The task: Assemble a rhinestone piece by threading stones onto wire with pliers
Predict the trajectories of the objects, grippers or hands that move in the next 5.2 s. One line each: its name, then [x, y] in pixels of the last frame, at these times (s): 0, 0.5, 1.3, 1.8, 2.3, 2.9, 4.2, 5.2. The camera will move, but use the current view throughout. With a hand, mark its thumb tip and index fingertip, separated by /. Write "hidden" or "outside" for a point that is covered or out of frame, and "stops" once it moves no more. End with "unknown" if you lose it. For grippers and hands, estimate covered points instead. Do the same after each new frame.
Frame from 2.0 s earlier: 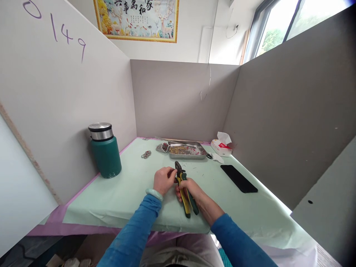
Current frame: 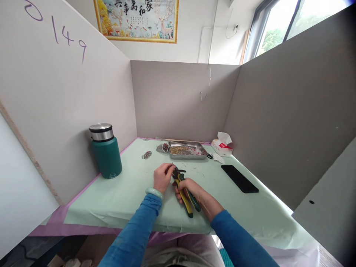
short thin metal wire piece: [174, 165] [173, 167] [172, 170] [172, 167] [171, 164] [170, 167] [169, 166] [166, 166]
left hand: [174, 166]/[175, 168] [173, 159]/[174, 154] [171, 170]/[171, 175] [175, 173]/[180, 168] [171, 166]/[171, 165] [169, 170]/[172, 168] [170, 165]/[170, 168] [168, 167]/[168, 167]

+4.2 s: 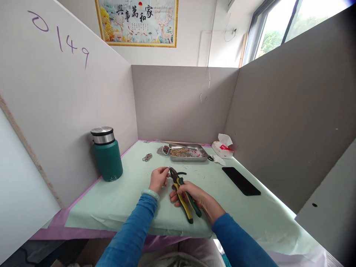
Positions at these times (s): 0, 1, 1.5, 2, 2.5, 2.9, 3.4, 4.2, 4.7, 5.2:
yellow and green cutting pliers: [182, 191] [180, 192] [191, 189] [181, 189] [183, 190] [188, 179] [181, 191] stops
right hand: [179, 193]/[173, 191] [176, 195]/[174, 192] [192, 186]/[185, 186] [176, 186]/[172, 187] [175, 183]/[172, 184] [182, 174]/[179, 175] [177, 186]/[172, 190] [177, 185]/[170, 188] [177, 185]/[170, 188] [175, 190]/[171, 190]

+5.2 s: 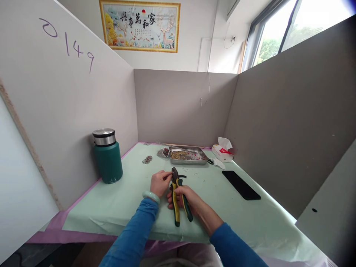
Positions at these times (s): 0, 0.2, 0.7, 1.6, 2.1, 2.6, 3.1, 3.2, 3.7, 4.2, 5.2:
left hand: [171, 175]/[174, 173] [170, 175]/[173, 174] [170, 174]/[173, 173] [172, 176]/[174, 174] [167, 171]/[168, 168] [166, 170]/[167, 168] [167, 171]/[167, 171] [165, 169]/[165, 171] [166, 169]/[166, 172] [167, 169]/[166, 173] [166, 169]/[167, 175]

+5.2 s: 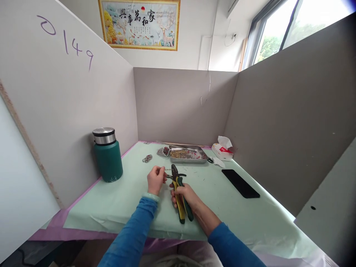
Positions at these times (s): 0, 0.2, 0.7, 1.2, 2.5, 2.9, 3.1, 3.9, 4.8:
yellow and green cutting pliers: [180, 191] [179, 191] [178, 191] [179, 191] [180, 189] [180, 177] [183, 177] [181, 175] [179, 177]
left hand: [166, 167]/[167, 173] [169, 171]/[168, 176] [172, 172]/[168, 178] [165, 167]/[165, 171] [166, 164]/[163, 166] [186, 191]/[174, 171] [188, 199]/[173, 170] [182, 192]/[178, 186] [181, 197]/[177, 187]
right hand: [175, 192]/[172, 187] [174, 192]/[171, 188] [174, 193]/[171, 190] [174, 192]/[171, 186] [175, 191]/[173, 184] [174, 180]/[174, 173] [178, 181]/[177, 172] [174, 172]/[176, 178] [172, 170]/[171, 171]

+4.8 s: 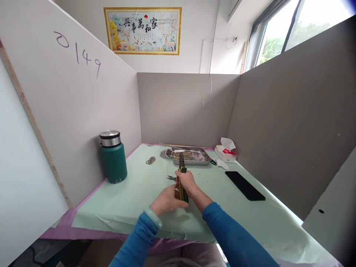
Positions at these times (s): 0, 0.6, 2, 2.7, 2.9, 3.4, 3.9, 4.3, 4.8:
left hand: [184, 198]/[181, 188] [168, 162]/[169, 164] [170, 160]/[169, 166] [171, 161]/[170, 168] [172, 161]/[170, 167] [170, 161]/[168, 169] [171, 161]/[168, 165] [170, 161]/[168, 168] [171, 161]/[171, 169]
right hand: [175, 171]/[174, 172] [171, 175]/[173, 177] stops

